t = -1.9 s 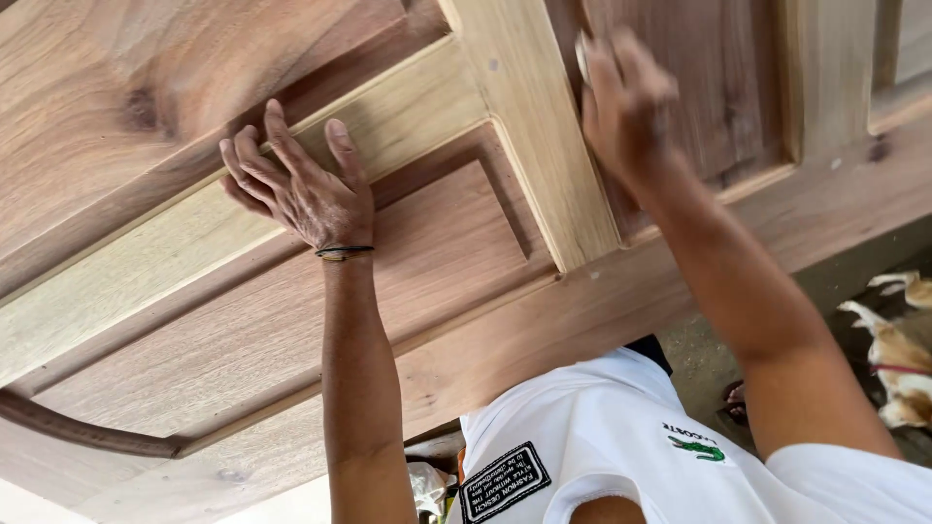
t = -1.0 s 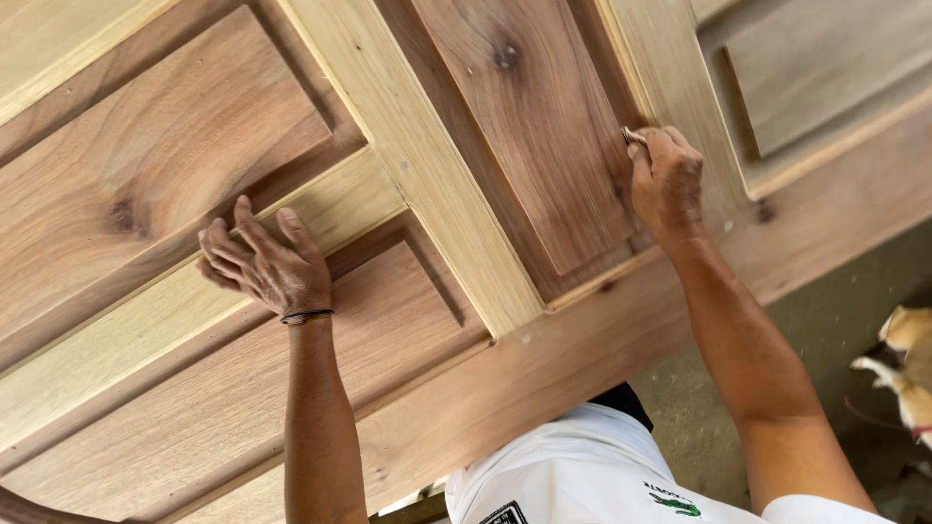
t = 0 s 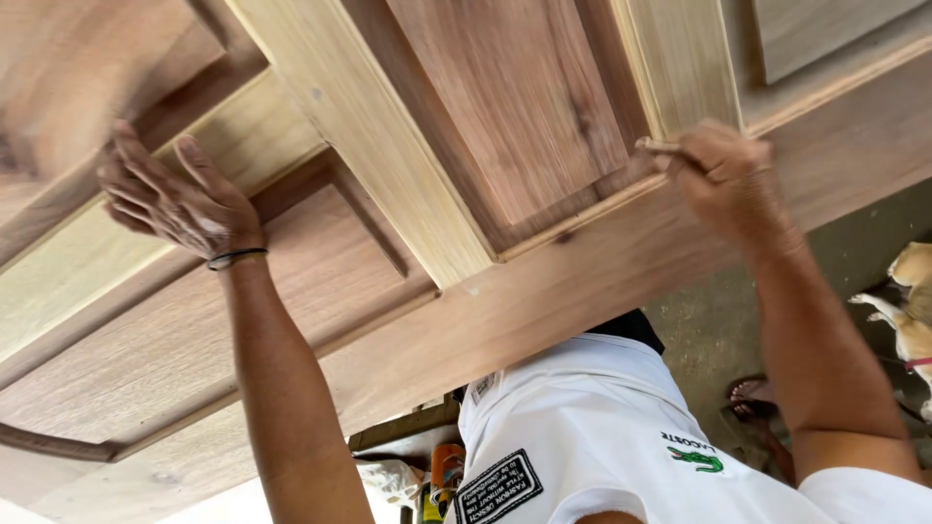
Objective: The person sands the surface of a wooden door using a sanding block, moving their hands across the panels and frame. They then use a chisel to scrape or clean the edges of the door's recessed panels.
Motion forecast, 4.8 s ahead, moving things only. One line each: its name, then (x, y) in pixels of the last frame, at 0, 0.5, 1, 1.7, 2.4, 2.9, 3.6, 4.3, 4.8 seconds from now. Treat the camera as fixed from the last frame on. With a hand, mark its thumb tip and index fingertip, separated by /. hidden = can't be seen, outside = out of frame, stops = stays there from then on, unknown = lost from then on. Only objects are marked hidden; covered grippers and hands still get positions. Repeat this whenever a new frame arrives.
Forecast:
folded reddish-brown sandpaper: (657, 146) (610, 188) (510, 229) (549, 218) (578, 198) (576, 198) (668, 128) hidden hidden
left hand: (179, 142)/(113, 124) (180, 159)/(128, 147) (173, 160)/(113, 156) (549, 230)/(545, 220) (571, 215)/(566, 212) (573, 211)/(565, 214) (666, 135)/(668, 129) (680, 138)/(663, 159) (636, 169)/(619, 186)
right hand: (663, 155)/(669, 167) (627, 178)/(616, 178) (534, 231)/(519, 225) (625, 251)/(627, 235) (676, 248)/(659, 244) (681, 250)/(663, 248) (678, 242)/(660, 246) (680, 237)/(656, 245) (680, 234)/(655, 243)

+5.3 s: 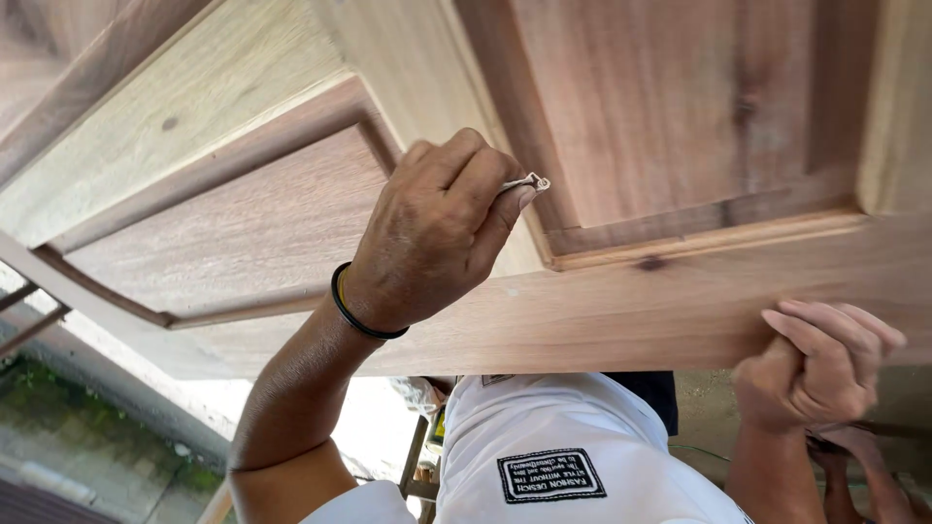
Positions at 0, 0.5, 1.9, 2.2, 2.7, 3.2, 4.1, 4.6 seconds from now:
folded reddish-brown sandpaper: (526, 183) (556, 251) (851, 220) hidden hidden hidden (681, 311) hidden
left hand: (528, 184)/(503, 193) (551, 255)/(543, 254) (835, 229)/(835, 216) (802, 239)/(794, 229) (667, 257)/(654, 256) (548, 261)/(546, 286) (673, 378)/(673, 323) (285, 136)/(219, 105)
right hand: (814, 314)/(764, 323) (799, 306)/(756, 318) (805, 313)/(769, 324) (807, 312)/(768, 325) (795, 311)/(759, 323) (807, 321)/(757, 328) (651, 318)/(644, 277) (548, 225)/(526, 212)

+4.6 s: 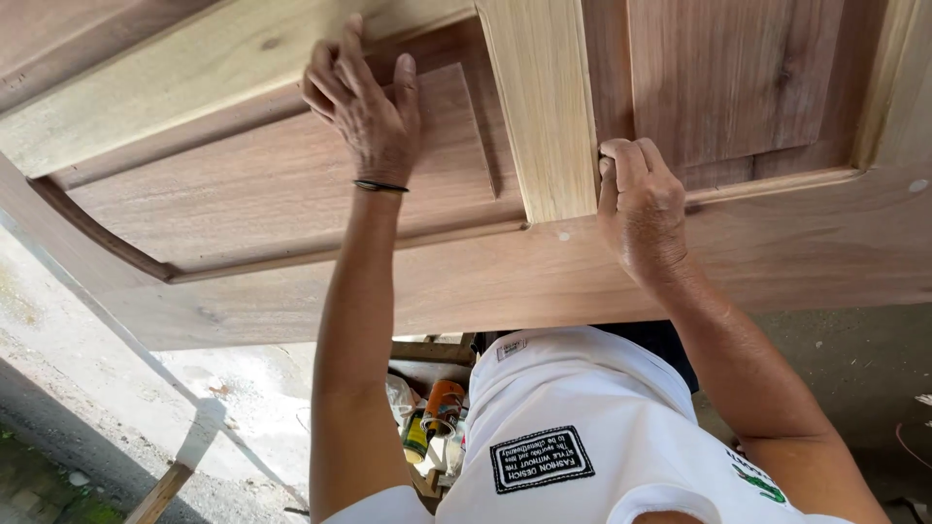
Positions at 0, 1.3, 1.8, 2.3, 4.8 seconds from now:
left hand: (406, 59)/(353, 22) (417, 47)/(364, 5) (416, 42)/(367, 6) (409, 54)/(362, 23) (421, 122)/(387, 102)
right hand: (617, 165)/(604, 149) outside outside outside outside

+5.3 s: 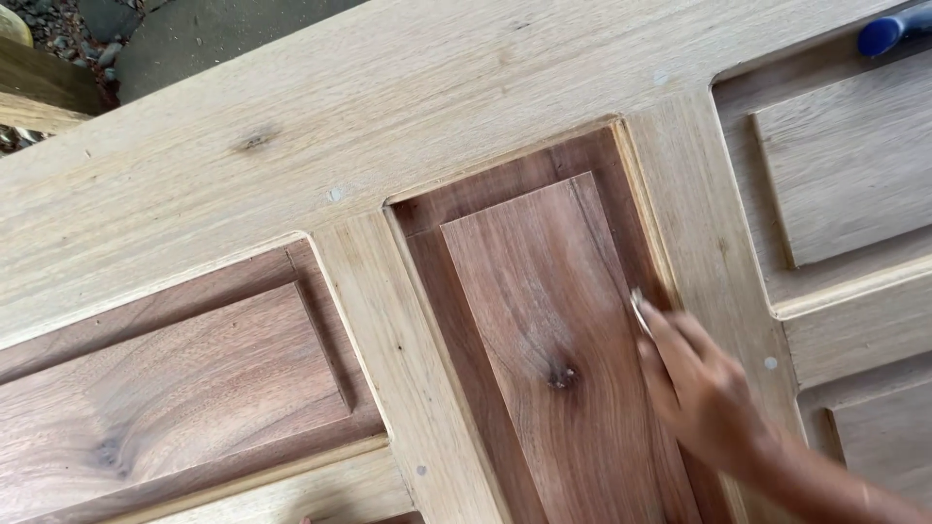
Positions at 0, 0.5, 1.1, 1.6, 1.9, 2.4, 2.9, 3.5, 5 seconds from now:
folded reddish-brown sandpaper: (641, 310) (627, 274) (667, 181) (602, 443) stops
chisel with blue handle: (894, 31) (894, 31) hidden hidden hidden (881, 29) outside outside outside
right hand: (640, 346)/(638, 304) (645, 309)/(639, 264) (657, 191)/(659, 166) (625, 368)/(606, 372) unknown

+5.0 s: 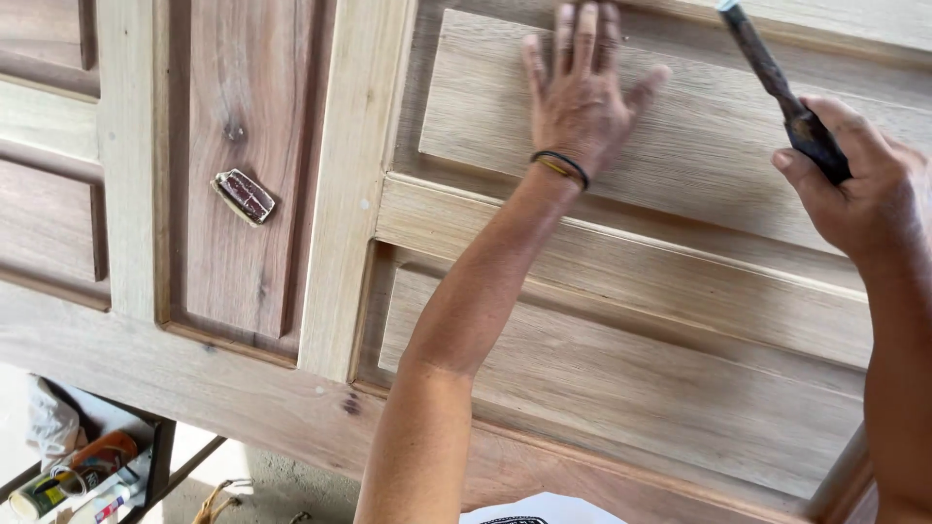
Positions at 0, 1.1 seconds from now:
chisel with blue handle: (789, 102) (728, 31)
left hand: (663, 73)/outside (572, 61)/(515, 6)
right hand: (780, 151)/(805, 102) (757, 58)/(760, 14)

